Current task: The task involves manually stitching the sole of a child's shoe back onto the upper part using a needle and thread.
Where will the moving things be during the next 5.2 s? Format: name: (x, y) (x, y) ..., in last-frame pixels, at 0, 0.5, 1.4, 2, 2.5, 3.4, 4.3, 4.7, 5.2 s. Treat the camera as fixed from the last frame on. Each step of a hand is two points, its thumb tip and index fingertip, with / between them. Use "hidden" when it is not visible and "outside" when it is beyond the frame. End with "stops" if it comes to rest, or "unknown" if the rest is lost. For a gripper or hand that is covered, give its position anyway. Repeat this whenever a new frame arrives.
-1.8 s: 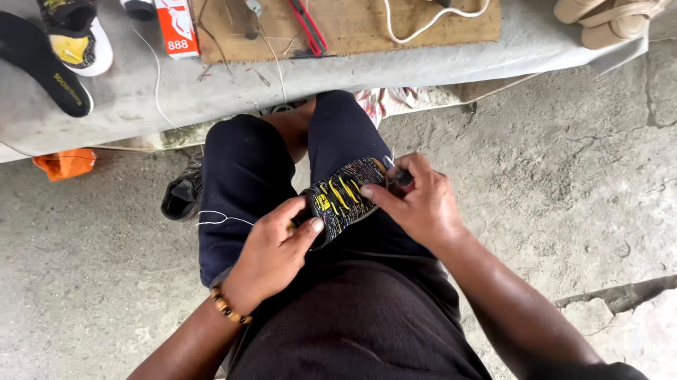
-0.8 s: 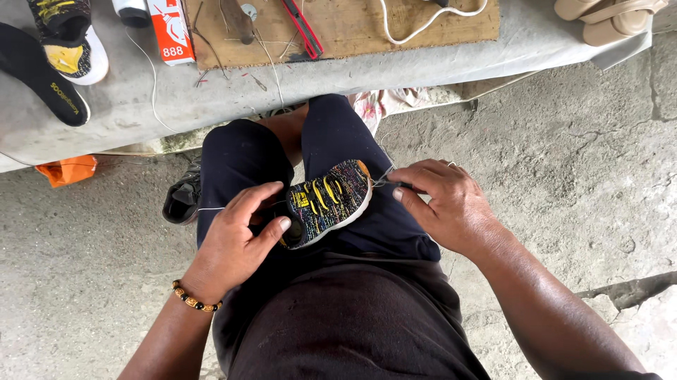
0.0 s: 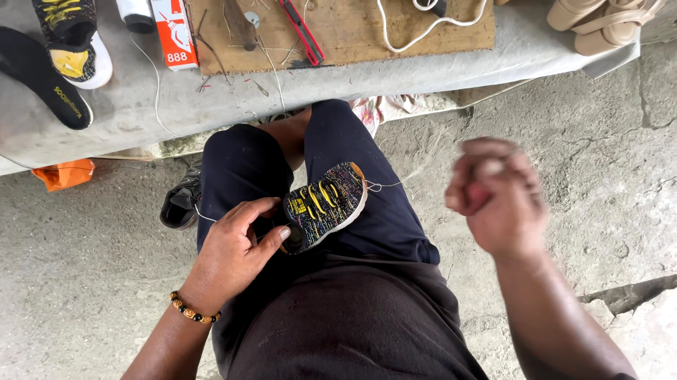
stitching awl with dark red handle: (478, 192) (443, 197) (378, 195) (379, 179) (372, 171) (365, 173) (399, 210) (395, 215) (396, 218)
white stitching thread: (391, 184) (401, 185) (257, 218) (226, 211) stops
left hand: (283, 231)/(278, 202) (287, 227)/(279, 206) (229, 221)/(217, 247) (305, 232)/(281, 181) (319, 201)/(319, 169) (326, 192)/(320, 163) (311, 196)/(315, 171) (324, 201)/(319, 172) (333, 206)/(317, 173)
right hand: (482, 174)/(469, 151) (440, 185)/(434, 214) (352, 192)/(378, 197) (354, 179)/(351, 157) (352, 162)/(350, 151) (346, 170)/(343, 159) (381, 217)/(368, 197) (378, 214)/(359, 194) (386, 216)/(367, 198)

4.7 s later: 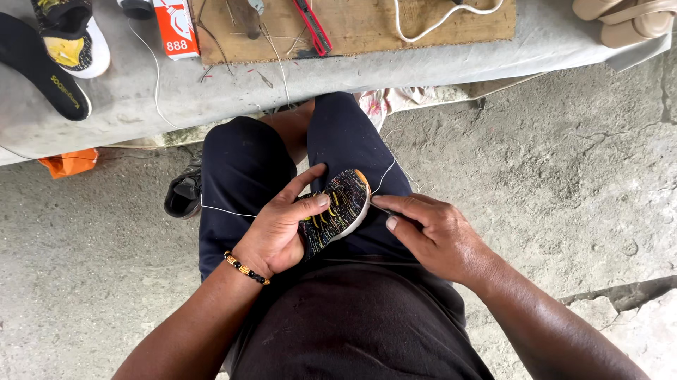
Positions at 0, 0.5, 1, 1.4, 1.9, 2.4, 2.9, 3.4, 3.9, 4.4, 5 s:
stitching awl with dark red handle: (405, 217) (405, 219) (381, 207) (370, 201) (407, 199) (390, 202) (372, 207) (368, 208) (365, 209) (366, 214) (389, 201)
left hand: (331, 200)/(326, 168) (340, 205)/(323, 169) (356, 203)/(321, 163) (354, 199)/(321, 161) (338, 199)/(324, 163) (345, 207)/(336, 167) (355, 207)/(343, 170) (351, 208)/(339, 171) (352, 210)/(341, 174) (353, 211)/(343, 173) (292, 218)/(284, 180)
right hand: (387, 215)/(368, 194) (395, 217)/(375, 198) (384, 208)/(377, 202) (369, 203)/(382, 206) (404, 210)/(391, 193) (386, 208)/(398, 205) (374, 209)/(365, 217) (368, 215)/(362, 224) (370, 216)/(363, 224) (354, 219)/(371, 217) (383, 210)/(378, 193)

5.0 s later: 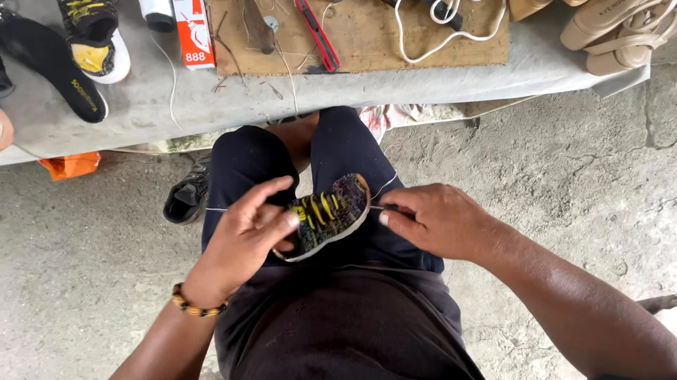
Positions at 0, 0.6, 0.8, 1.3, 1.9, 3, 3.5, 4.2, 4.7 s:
black knit child's sneaker with yellow laces: (325, 217) (333, 214) (333, 215) (335, 211) (330, 212) (338, 213) (335, 213) (333, 215) (331, 204)
stitching awl with dark red handle: (391, 208) (404, 204) (404, 203) (403, 203) (396, 209) (388, 212) (385, 213) (382, 213) (380, 199)
white stitching thread: (217, 209) (256, 234) (275, 275) (299, 237) (220, 242) (226, 234) (224, 233) (225, 232) (230, 232)
left hand: (299, 220)/(291, 184) (216, 254)/(220, 245) (241, 308)/(249, 304) (290, 250)/(299, 240) (307, 238)/(321, 235) (345, 254)/(338, 241) (343, 256)/(342, 243) (341, 269)/(342, 248) (311, 235)/(313, 242)
right hand: (385, 217)/(381, 201) (397, 212)/(396, 205) (397, 211)/(397, 204) (399, 212)/(398, 201) (390, 217)/(388, 201) (380, 215)/(405, 219) (375, 215)/(400, 219) (372, 215)/(394, 218) (382, 199)/(383, 200)

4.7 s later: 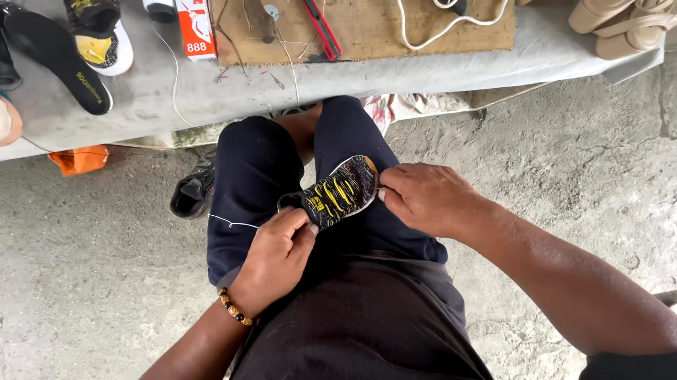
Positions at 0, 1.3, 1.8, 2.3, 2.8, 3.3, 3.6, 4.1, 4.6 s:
stitching awl with dark red handle: (383, 189) (398, 175) (413, 180) (418, 181) (494, 186) (409, 184) (448, 190) (394, 189) (398, 192)
white stitching thread: (233, 223) (224, 218) (268, 198) (280, 201) (291, 205) (387, 172) (394, 188) (285, 209) (278, 214)
left hand: (314, 227)/(316, 233) (297, 233)/(303, 203) (252, 216)/(245, 184) (291, 218)/(289, 180) (278, 221)/(276, 217) (305, 228)/(296, 203) (306, 224)/(296, 198) (286, 220)/(264, 220) (253, 218)/(242, 232)
right hand: (384, 189)/(386, 190) (365, 184)/(392, 172) (396, 183)/(400, 171) (406, 181)/(398, 169) (512, 167)/(481, 162) (399, 177)/(387, 178) (451, 161)/(432, 177) (362, 188)/(391, 183) (368, 188)/(387, 190)

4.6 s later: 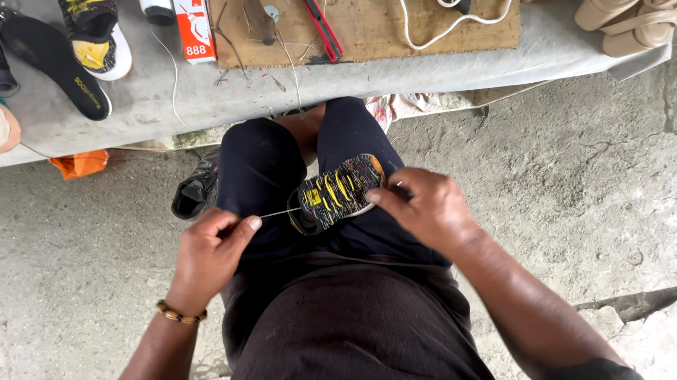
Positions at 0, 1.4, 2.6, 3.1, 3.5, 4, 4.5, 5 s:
black knit child's sneaker with yellow laces: (335, 194) (347, 195) (343, 238) (350, 230) (353, 223) stops
stitching awl with dark red handle: (401, 191) (391, 140) hidden (412, 204) stops
white stitching thread: (279, 213) (247, 192) stops
left hand: (254, 219)/(243, 232) (320, 178)/(332, 141) (338, 202)/(368, 201) (360, 198)/(381, 177) (362, 192)/(383, 176) (371, 203)/(382, 181) (371, 204)/(384, 182) (370, 206)/(386, 184)
right hand: (371, 188)/(390, 189) (375, 133)/(367, 143) (370, 177)/(372, 183) (415, 211)/(402, 191) (419, 212)/(399, 195) (421, 207)/(400, 193) (421, 200)/(398, 199) (410, 206)/(396, 209)

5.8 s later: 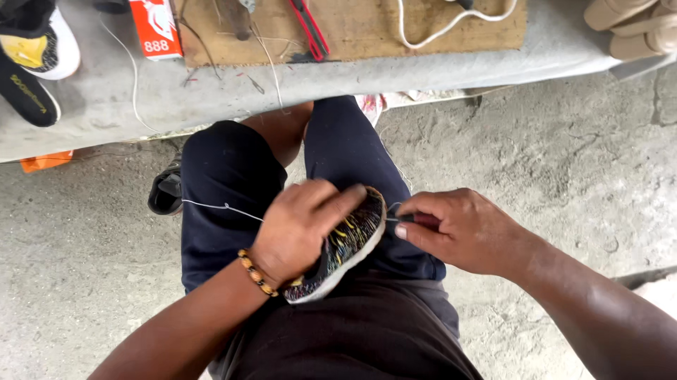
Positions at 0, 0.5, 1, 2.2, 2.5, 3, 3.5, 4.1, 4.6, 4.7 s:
black knit child's sneaker with yellow laces: (338, 245) (328, 211) (323, 209) (323, 209) (322, 214) (333, 221) (330, 223) (329, 224) (317, 208) (318, 206)
stitching awl with dark red handle: (415, 218) (402, 211) (393, 213) (396, 211) (394, 217) (395, 222) (387, 220) (383, 224) (372, 210) (376, 211)
white stitching thread: (224, 207) (253, 219) (288, 232) (247, 259) (282, 244) (193, 273) (192, 271) (194, 268) (205, 269) (203, 270)
left hand: (340, 209)/(360, 188) (213, 246)/(217, 234) (283, 239)/(299, 235) (185, 312)/(184, 300) (258, 262)/(282, 250) (323, 255)/(310, 274) (334, 261)/(307, 280) (333, 266)/(308, 284) (301, 241)/(302, 253) (300, 240)/(301, 249)
right hand: (404, 228)/(397, 216) (392, 219)/(394, 204) (386, 224)/(386, 207) (388, 223)/(391, 205) (387, 228)/(390, 210) (385, 228)/(395, 220) (378, 226)/(407, 229) (372, 229)/(402, 231) (369, 213)/(377, 204) (371, 213)/(380, 205)

